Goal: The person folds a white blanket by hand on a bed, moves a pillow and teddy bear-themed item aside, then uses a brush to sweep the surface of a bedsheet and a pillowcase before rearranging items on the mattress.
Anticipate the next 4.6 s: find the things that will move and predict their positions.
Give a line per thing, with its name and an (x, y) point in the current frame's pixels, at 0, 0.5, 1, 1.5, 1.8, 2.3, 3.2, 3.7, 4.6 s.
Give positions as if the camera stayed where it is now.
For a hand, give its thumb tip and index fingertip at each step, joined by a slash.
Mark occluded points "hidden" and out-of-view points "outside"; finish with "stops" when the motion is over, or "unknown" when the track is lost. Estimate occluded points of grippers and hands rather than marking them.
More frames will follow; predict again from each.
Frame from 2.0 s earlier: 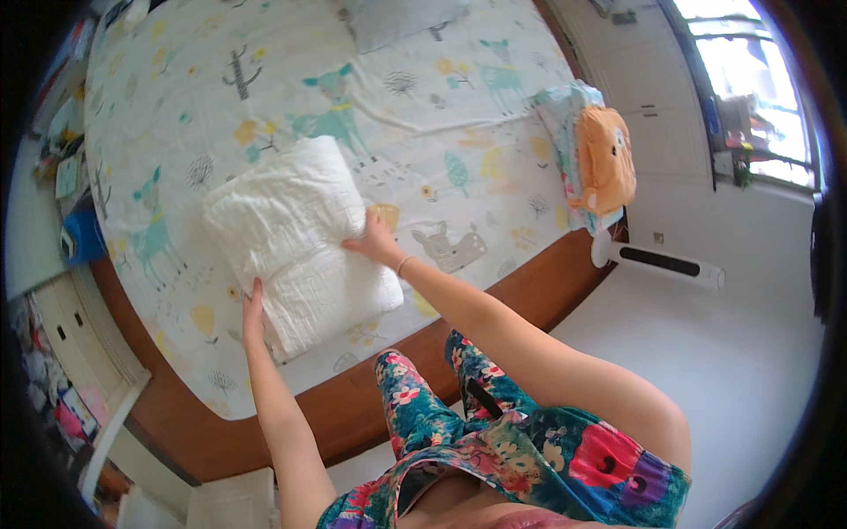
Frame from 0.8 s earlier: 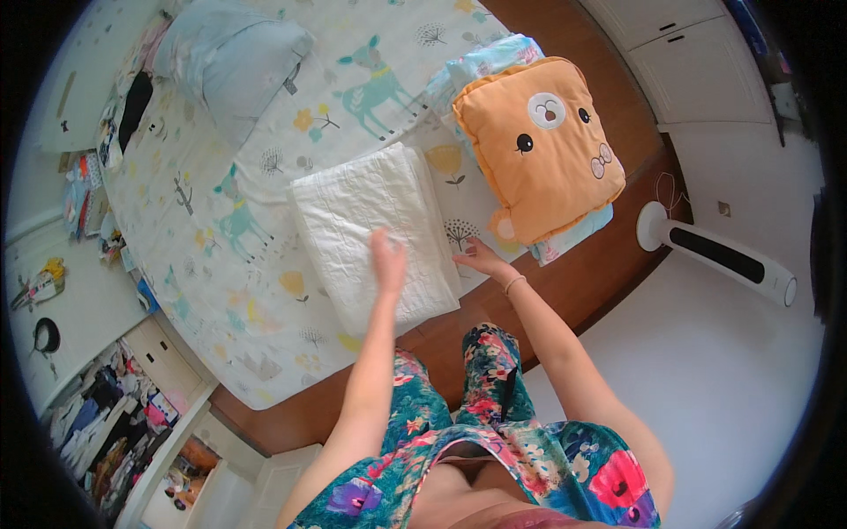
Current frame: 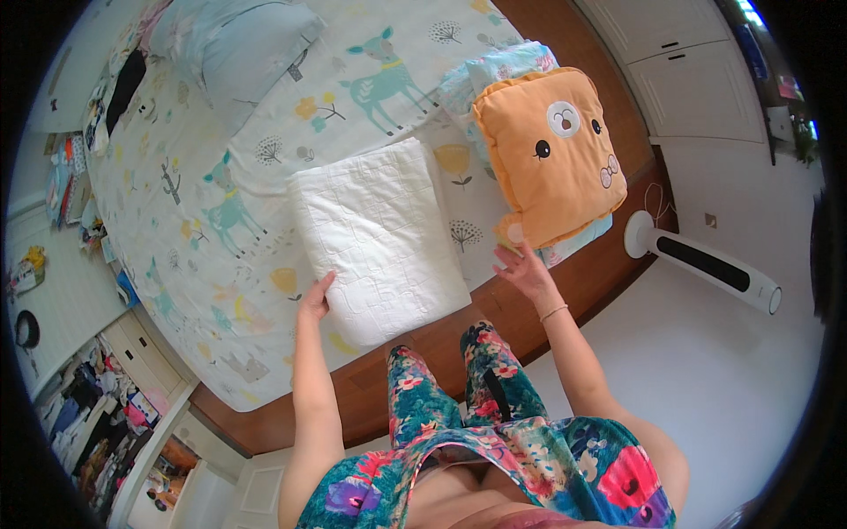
folded white blanket: (380, 241) (414, 237) (587, 147) (531, 184) stops
orange bear cushion: (551, 155) (626, 122) (741, 131) (592, 143) (592, 146) (595, 161) (599, 152) (570, 150) (626, 150)
left hand: (333, 271)/(334, 271) (393, 274)/(407, 256) (593, 197)/(588, 181) (500, 196)/(494, 189) (379, 274)/(361, 258) (411, 375)/(409, 363) (583, 221)/(568, 229) (550, 213)/(545, 210) (657, 175)/(643, 161)
right hand: (525, 240)/(510, 237) (678, 193)/(668, 173) (754, 267)/(750, 232) (594, 219)/(576, 212) (587, 233)/(570, 226) (484, 381)/(501, 357) (637, 379)/(632, 377) (664, 370)/(659, 372) (699, 266)/(698, 270)

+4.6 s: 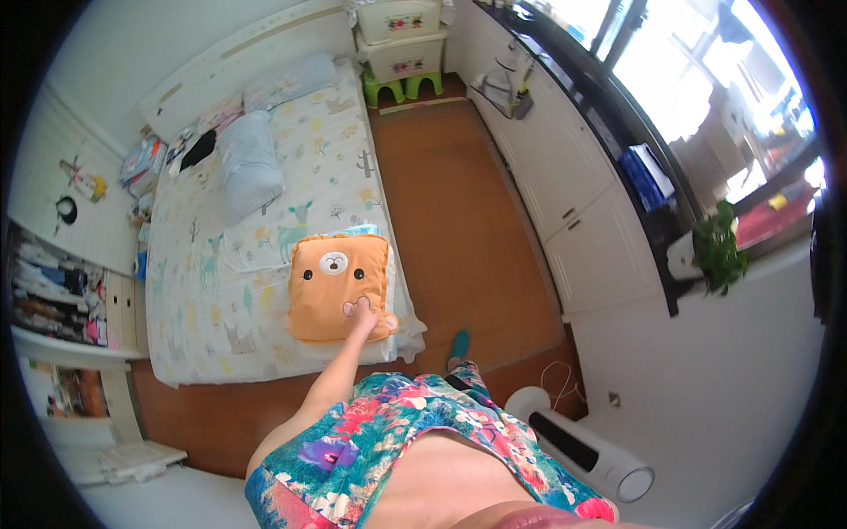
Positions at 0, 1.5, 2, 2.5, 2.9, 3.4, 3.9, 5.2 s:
orange bear cushion: (339, 287) (328, 279) (305, 239) stops
lime green bed brush: (523, 95) (523, 95) (523, 95) (523, 95) (508, 87) (507, 74) (408, 29) (318, 86)
light blue floral pillow: (250, 165) (250, 165) (250, 165) (250, 165) (250, 165) (250, 165) (250, 165) (238, 133)
left hand: (375, 311)/(365, 299) (367, 286)/(360, 290) (385, 197)/(386, 199) (377, 143)/(376, 146) (392, 109)/(392, 113) (389, 85)/(389, 89) (378, 19)/(388, 27) (252, 127)/(256, 130)
right hand: (497, 421)/(498, 426) (537, 280)/(536, 284) (515, 167)/(513, 169) (501, 60)/(510, 63) (517, 51)/(516, 56) (539, 30)/(531, 32) outside/(398, 5) (327, 74)/(328, 74)

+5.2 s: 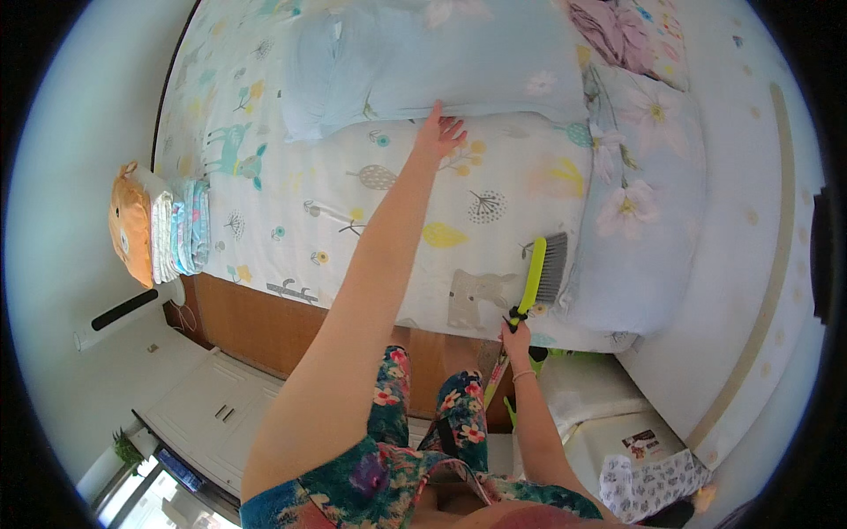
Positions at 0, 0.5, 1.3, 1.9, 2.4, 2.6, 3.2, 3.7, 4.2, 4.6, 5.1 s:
lime green bed brush: (539, 274) (559, 279) (646, 275) (600, 300) (505, 353) (393, 384) (329, 314) (527, 222) (553, 200) stops
light blue floral pillow: (430, 66) (381, 98) (363, 216) (341, 184) stops
light blue floral pillow: (638, 198) (638, 198) (627, 202) (594, 237) (549, 261) (418, 242) (279, 234) (261, 206) stops
stack of teal and white packets: hidden hidden hidden (650, 133) (650, 133) (650, 133) (650, 133) (650, 133) (650, 133) (650, 133) (649, 109)
left hand: (439, 104)/(446, 112) (297, 100)/(293, 123) (482, 229)/(479, 226) (560, 193)/(546, 208) (537, 195)/(520, 195) (293, 184)/(313, 179) (241, 260)/(246, 260) (433, 176)/(433, 166) (494, 127)/(502, 140) (505, 100)/(514, 113) (506, 99)/(514, 115)
right hand: (502, 322)/(507, 322) (529, 331)/(530, 335) (606, 310)/(615, 318) (550, 375)/(552, 369) (481, 429)/(487, 410) (420, 450)/(427, 430) (393, 369)/(398, 347) (523, 273)/(532, 264) (619, 201)/(621, 208) (656, 174)/(656, 174) (660, 119)/(657, 123)

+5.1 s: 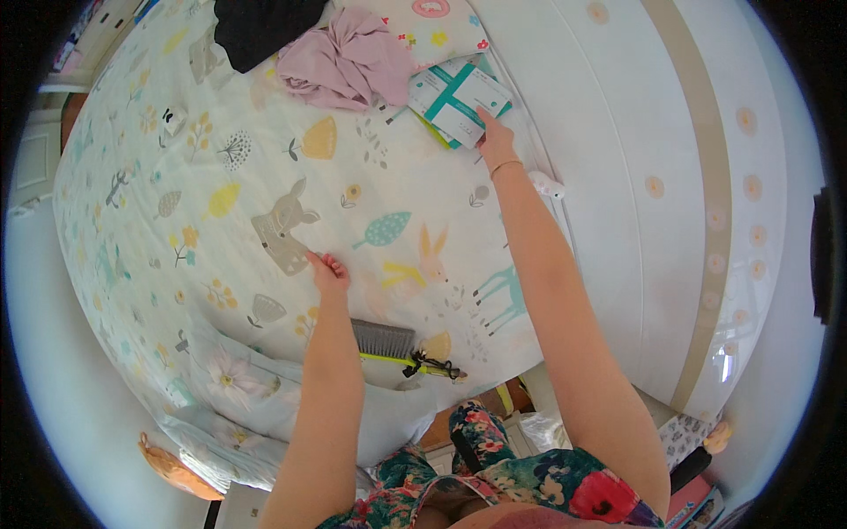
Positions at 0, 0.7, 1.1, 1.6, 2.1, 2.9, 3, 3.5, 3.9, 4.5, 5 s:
stack of teal and white packets: (459, 102) (468, 155) (452, 289) (415, 332) (436, 407) (449, 494) (465, 503) outside outside outside outside
small white gadget: (547, 186) (547, 186) (547, 186) (542, 181) (499, 276) (594, 519) (597, 522) (624, 497) (628, 490) (633, 503) (633, 503)
left hand: (307, 250)/(325, 258) (310, 249)/(328, 254) (381, 265)/(394, 264) (405, 329)/(410, 325) (450, 412)/(453, 397) (455, 511)/(458, 500) (471, 519)/(475, 507) outside outside outside outside
right hand: (478, 110)/(480, 112) (487, 162)/(487, 155) (468, 294)/(463, 282) (527, 187)/(535, 178) (494, 276)/(491, 281) (579, 528)/(581, 519) (593, 528)/(593, 520) (621, 501)/(625, 493) (625, 492)/(637, 485) outside outside

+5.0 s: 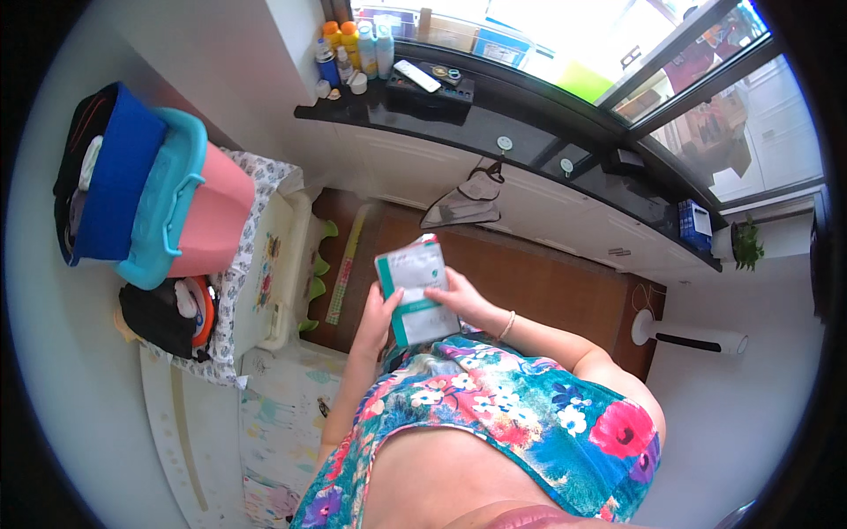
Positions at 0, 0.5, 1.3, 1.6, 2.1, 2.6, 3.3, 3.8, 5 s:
stack of teal and white packets: (417, 291) (505, 174) (511, 123) (508, 122) (504, 119) (512, 120) (514, 120) (490, 92) (436, 75)
white remote control: (417, 75) (417, 75) (417, 75) (417, 75) (421, 71) (421, 66) (424, 63) (433, 55) hidden
left hand: (402, 291)/(397, 278) (488, 186)/(483, 181) (488, 126)/(485, 122) (480, 122)/(478, 122) (445, 89)/(424, 69) (456, 87)/(438, 71) (453, 90)/(455, 70) (438, 92)/(451, 62) (407, 84)/(395, 78)
right hand: (428, 290)/(428, 274) (515, 172)/(512, 163) (524, 122)/(516, 120) (521, 119)/(514, 118) (522, 118)/(514, 115) (528, 119)/(521, 117) (530, 119)/(522, 115) (503, 96)/(495, 90) (468, 95)/(469, 90)

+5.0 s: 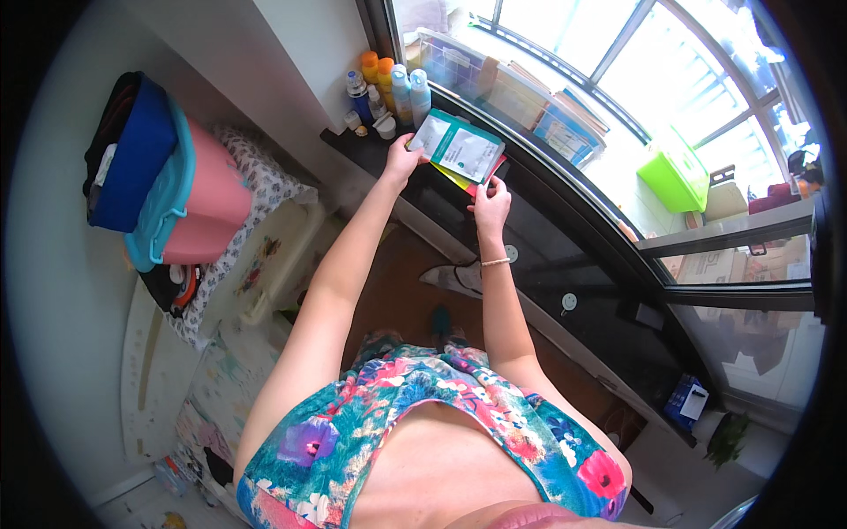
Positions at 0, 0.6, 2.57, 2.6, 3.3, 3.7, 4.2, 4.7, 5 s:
lime green bed brush: hidden (257, 421) (251, 419) (251, 418) (232, 423) (264, 466) (259, 473) (185, 402) (189, 379)
light blue floral pillow: hidden (317, 436) (317, 436) (317, 436) (317, 436) (332, 437) (336, 449) (232, 395) (231, 374)
left hand: (423, 147)/(418, 134) (417, 152)/(408, 140) (287, 381)/(287, 380) (286, 381)/(285, 380) (289, 391)/(287, 397) (331, 451)/(336, 459) (347, 461)/(349, 457) (233, 421)/(234, 419) (228, 386)/(231, 386)
right hand: (481, 184)/(488, 178) (498, 189)/(505, 180) (274, 386)/(270, 387) (276, 388)/(271, 388) (258, 401)/(250, 400) (287, 439)/(283, 436) (288, 447)/(286, 442) (202, 380)/(197, 373) (202, 353)/(197, 348)

